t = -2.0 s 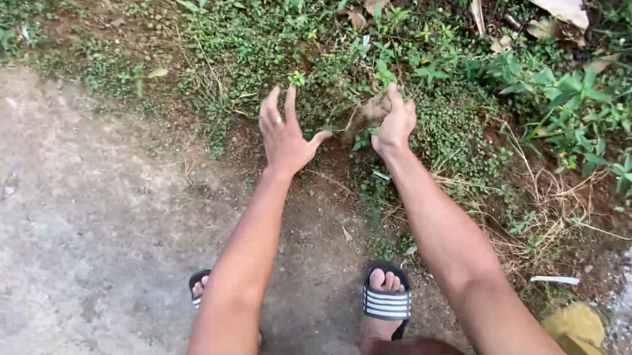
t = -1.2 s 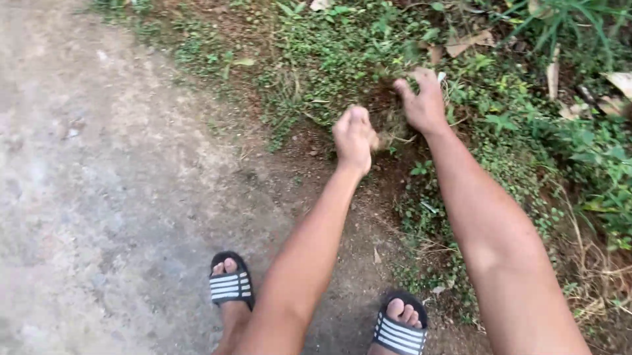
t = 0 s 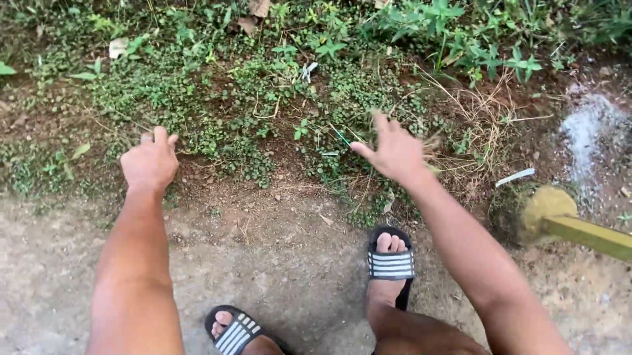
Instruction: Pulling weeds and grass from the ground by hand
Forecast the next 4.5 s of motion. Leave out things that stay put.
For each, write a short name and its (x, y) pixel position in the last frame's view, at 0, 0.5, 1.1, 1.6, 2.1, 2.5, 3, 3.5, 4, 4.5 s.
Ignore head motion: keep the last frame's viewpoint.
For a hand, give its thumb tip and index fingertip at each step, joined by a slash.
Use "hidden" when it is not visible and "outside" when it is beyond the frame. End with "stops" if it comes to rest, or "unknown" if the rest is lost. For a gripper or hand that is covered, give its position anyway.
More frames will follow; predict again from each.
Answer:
clump of thin stringy weeds: (415, 143) (378, 128) (333, 153) (364, 139) (347, 108) (421, 137) (383, 122) (418, 119) (419, 114) (547, 107)
clump of small-leaved weeds: (173, 133) (205, 167) (261, 126) (222, 141) hidden hidden hidden hidden hidden hidden
left hand: (177, 139)/(160, 142) (216, 200)/(219, 195) (257, 120)/(257, 113) (199, 125)/(214, 120) (302, 162)/(273, 145) (311, 165)/(305, 160) unknown
right hand: (350, 141)/(371, 111) (380, 143)/(380, 136) (339, 168)/(336, 164) (362, 151)/(366, 144) (344, 107)/(353, 111) (416, 143)/(410, 143) (388, 130)/(382, 134) (410, 130)/(417, 119) (417, 132)/(416, 128) (550, 102)/(541, 110)

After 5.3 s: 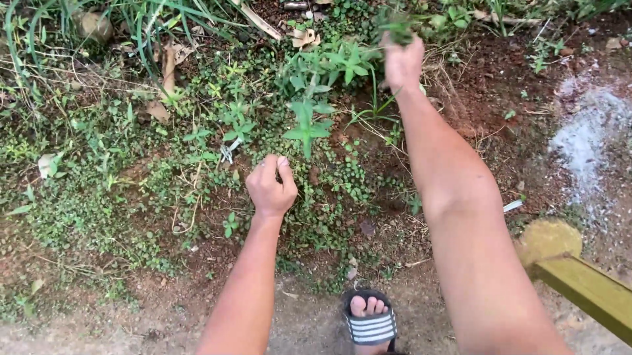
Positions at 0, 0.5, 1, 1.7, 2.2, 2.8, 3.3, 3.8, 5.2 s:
bunch of leafy green weeds: (321, 79) (321, 79) (334, 89) (322, 48) (311, 89) (215, 90) (278, 106) (486, 211) outside
left hand: (283, 161)/(285, 168) (286, 152)/(284, 159) (286, 159)/(289, 161) (288, 167)/(290, 170) (280, 167)/(285, 169) (280, 172)/(286, 176) (273, 164)/(283, 167) (262, 166)/(271, 168) (275, 270)/(272, 250)
right hand: (390, 46)/(388, 31) (474, 83)/(467, 77) (337, 118)/(364, 80) (338, 62)/(330, 55) (317, 113)/(325, 86) (214, 87)/(216, 99) (294, 111)/(303, 122) (501, 186)/(489, 224) (373, 265)/(386, 245)

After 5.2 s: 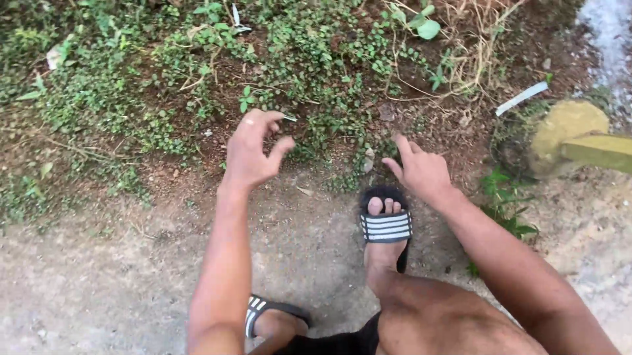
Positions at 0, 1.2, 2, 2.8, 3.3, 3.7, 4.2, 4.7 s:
small sprig of green weeds: hidden (225, 158) (260, 136) (320, 159) (226, 192) (230, 191) (232, 186) (258, 156)
handful of weeds with soil: hidden hidden (316, 130) (369, 44) (305, 34) (329, 13) (261, 17) outside
left hand: (289, 137)/(285, 115) (226, 150)/(227, 155) (276, 141)/(279, 145) (320, 163)/(334, 156) (233, 166)/(242, 167) (244, 160)/(251, 161) (241, 158)/(247, 157) (268, 129)/(274, 129)
right hand: (387, 159)/(400, 140) (444, 97)/(436, 101) (320, 124)/(316, 117) (379, 41)/(364, 36) (318, 30)/(305, 40) (329, 3)/(317, 4) (270, 30)/(265, 25) outside

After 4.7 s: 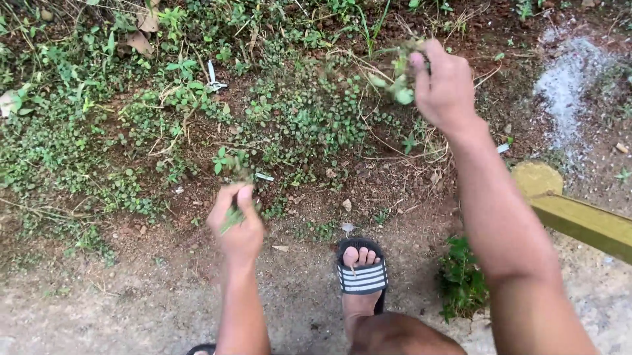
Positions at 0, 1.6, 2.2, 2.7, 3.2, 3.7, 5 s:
small sprig of green weeds: (233, 215) (441, 231) (452, 262) hidden hidden hidden hidden
left hand: (244, 187)/(250, 185) (450, 223)/(463, 234) (442, 288)/(452, 276) (494, 300)/(495, 297) (231, 225)/(236, 229) (116, 241)/(87, 223) outside
right hand: (407, 53)/(404, 67) (459, 136)/(456, 138) (487, 146)/(488, 143) unknown

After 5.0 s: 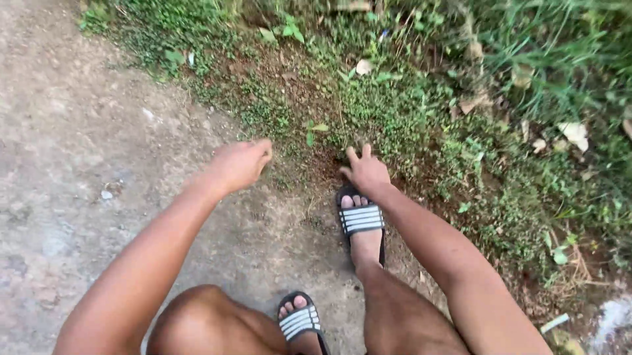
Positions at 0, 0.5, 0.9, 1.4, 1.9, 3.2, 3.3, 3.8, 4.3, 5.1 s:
tuft of grass and leaves: (313, 131) (316, 131) (313, 138) (344, 162) (331, 183) (339, 198) (339, 196) (324, 196) (314, 192) (325, 185)
left hand: (267, 164)/(264, 161) (300, 141)/(310, 124) (309, 139)/(312, 142) (343, 165)/(343, 170) (336, 185)/(335, 194) (339, 200)/(339, 201) (338, 199)/(339, 201) (324, 198)/(325, 199) (313, 197)/(318, 194) (322, 187)/(327, 186)
right hand: (344, 171)/(349, 155) (380, 168)/(378, 168) (381, 118)/(400, 105) (343, 112)/(349, 108) (361, 127)/(365, 141) (369, 142)/(377, 128) (375, 143)/(373, 137) (348, 111)/(354, 100) (388, 77)/(377, 76) (401, 90)/(407, 88)

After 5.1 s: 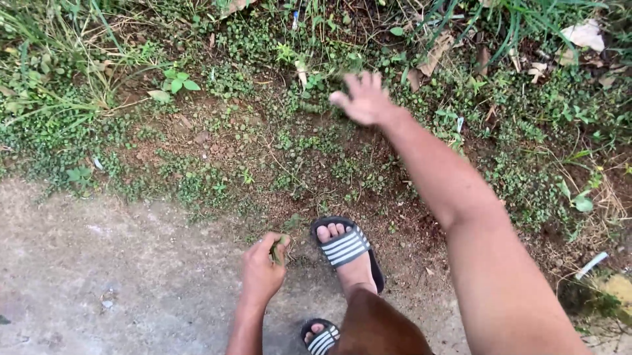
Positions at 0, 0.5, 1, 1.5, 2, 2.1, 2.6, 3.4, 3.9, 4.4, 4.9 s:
tuft of grass and leaves: (279, 247) (283, 244) (284, 243) (298, 245) (301, 242) (300, 243) (305, 247) (278, 239) (289, 242) (279, 252) (421, 284)
large clump of weeds with roots: hidden (340, 98) (508, 127) (456, 130) (448, 165) (472, 158) (425, 136) (408, 90) (404, 102) (569, 234) outside
left hand: (280, 243)/(285, 241) (286, 246)/(289, 242) (286, 243)/(290, 240) (303, 245)/(307, 241) (306, 244)/(309, 241) (306, 245)/(310, 242) (308, 250)/(312, 246) (283, 235)/(286, 234) (296, 234)/(300, 233) (282, 253)/(294, 247) (413, 295)/(430, 283)
right hand: (328, 91)/(340, 76) (341, 97)/(344, 110) (526, 120)/(516, 121) (414, 125)/(425, 120) (462, 158)/(453, 155) (482, 153)/(474, 154) (418, 141)/(408, 140) (376, 83)/(377, 77) (407, 109)/(407, 122) (590, 228)/(576, 232) outside

